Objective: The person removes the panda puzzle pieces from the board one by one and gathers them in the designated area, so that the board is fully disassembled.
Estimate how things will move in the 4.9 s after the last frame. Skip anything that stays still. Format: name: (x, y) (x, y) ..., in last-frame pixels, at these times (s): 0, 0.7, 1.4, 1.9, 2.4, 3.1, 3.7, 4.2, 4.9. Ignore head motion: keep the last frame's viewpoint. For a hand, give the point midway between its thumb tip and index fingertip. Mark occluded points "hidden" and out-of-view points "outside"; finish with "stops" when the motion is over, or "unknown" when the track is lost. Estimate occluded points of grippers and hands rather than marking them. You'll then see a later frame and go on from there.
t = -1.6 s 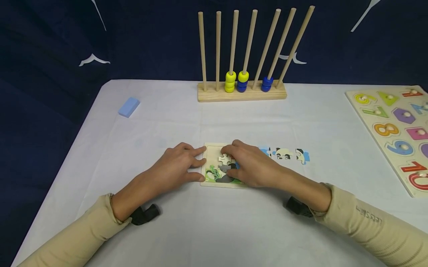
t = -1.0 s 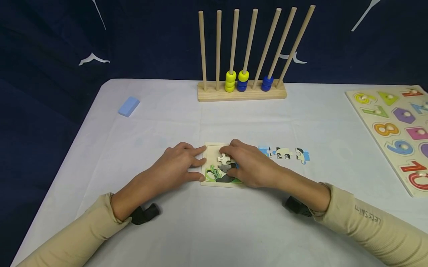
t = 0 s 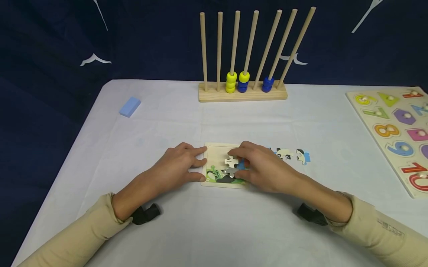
white and black panda torso puzzle piece: (231, 165) (255, 163) (282, 168) (287, 170) (287, 171) (287, 171) (286, 169) (286, 169) hidden
right hand: (236, 166) (260, 164) (285, 169) (290, 172) (291, 171) (294, 174) (295, 172) (281, 166) (239, 167)

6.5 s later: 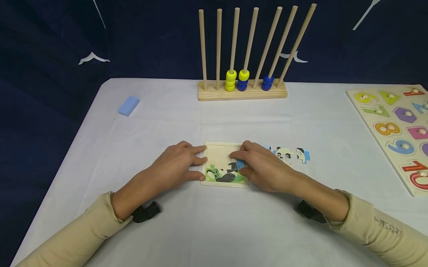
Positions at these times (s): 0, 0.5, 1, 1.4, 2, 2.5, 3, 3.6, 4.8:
blue sky and panda arm puzzle piece: (238, 165) (237, 164) (240, 163) (251, 163) (275, 167) (297, 170) (306, 169) (307, 170) hidden
right hand: (240, 164) (239, 163) (242, 164) (253, 164) (277, 168) (297, 172) (309, 170) (310, 170) (292, 165)

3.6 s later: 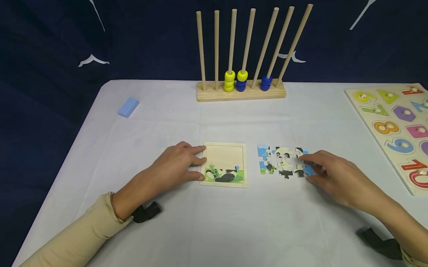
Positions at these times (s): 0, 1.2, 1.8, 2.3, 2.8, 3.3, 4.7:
right hand: (308, 170) (290, 164) (230, 172) (218, 173) (218, 175) (219, 175) (219, 168)

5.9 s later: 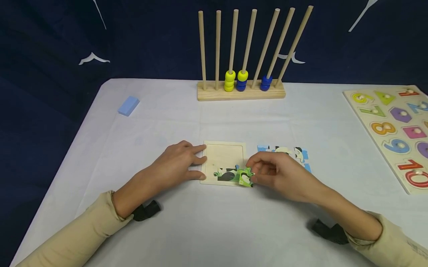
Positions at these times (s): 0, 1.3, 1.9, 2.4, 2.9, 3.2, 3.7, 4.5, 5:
green bamboo corner puzzle piece: (245, 177) (269, 184) stops
right hand: (254, 176) (275, 182) (276, 182) (273, 185) (272, 183) (270, 183) (243, 179) (232, 180) (234, 179)

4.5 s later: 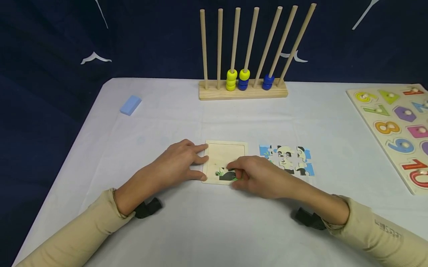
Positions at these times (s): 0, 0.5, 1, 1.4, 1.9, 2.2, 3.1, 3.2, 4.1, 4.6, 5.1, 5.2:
black panda leg puzzle piece: (227, 175) (227, 175) (227, 176) (226, 176) (225, 177) (228, 176) (248, 176) (250, 176) (278, 182) (289, 188) stops
right hand: (234, 180) (235, 178) (233, 179) (233, 180) (233, 178) (235, 178) (257, 181) (259, 181) (286, 187) (297, 191) stops

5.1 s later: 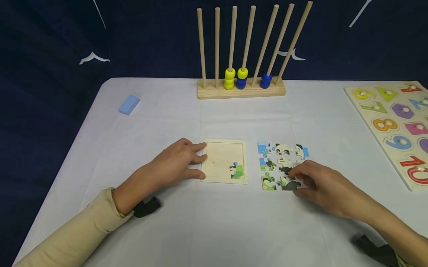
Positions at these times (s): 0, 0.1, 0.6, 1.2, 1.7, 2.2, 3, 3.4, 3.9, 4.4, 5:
right hand: (297, 187) (297, 187) (296, 187) (288, 184) (253, 177) (242, 175) (245, 172) (244, 173) (244, 174) (242, 175) (241, 176)

